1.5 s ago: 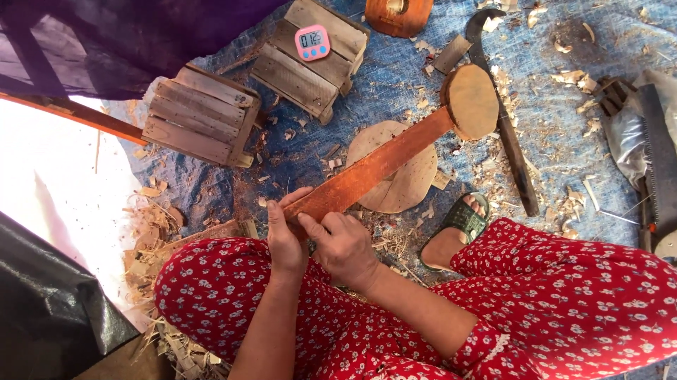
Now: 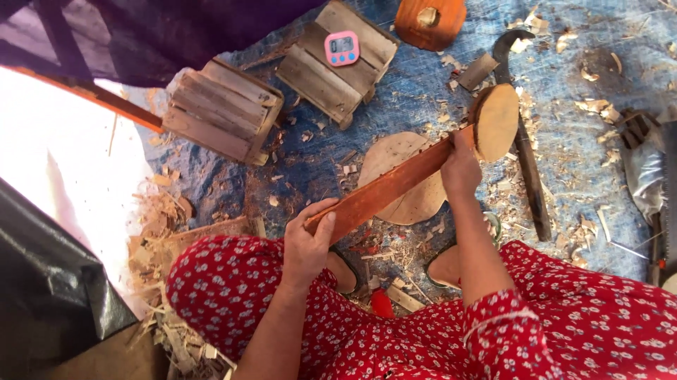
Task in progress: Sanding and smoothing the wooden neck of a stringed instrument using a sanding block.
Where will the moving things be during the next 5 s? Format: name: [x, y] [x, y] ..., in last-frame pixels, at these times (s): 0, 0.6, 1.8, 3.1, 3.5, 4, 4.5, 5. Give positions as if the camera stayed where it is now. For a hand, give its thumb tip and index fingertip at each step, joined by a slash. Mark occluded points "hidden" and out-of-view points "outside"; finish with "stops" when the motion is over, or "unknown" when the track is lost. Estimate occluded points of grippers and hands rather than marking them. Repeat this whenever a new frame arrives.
reddish wooden instrument neck with oval end: [410, 174] [398, 175] [409, 169] [412, 168] [413, 162] [411, 167] [415, 168] [425, 164]
left hand: [335, 212]/[338, 199] [333, 208]/[336, 196] [299, 197]/[330, 187] [299, 194]/[323, 187] [307, 194]/[331, 186] [291, 189]/[297, 173] [293, 186]/[317, 180] [334, 207]/[336, 178]
right hand: [455, 153]/[455, 131] [404, 186]/[394, 165] [389, 202]/[378, 177] [447, 158]/[441, 137] [470, 152]/[473, 127] [380, 219]/[370, 191] [420, 181]/[420, 150] [462, 174]/[459, 157]

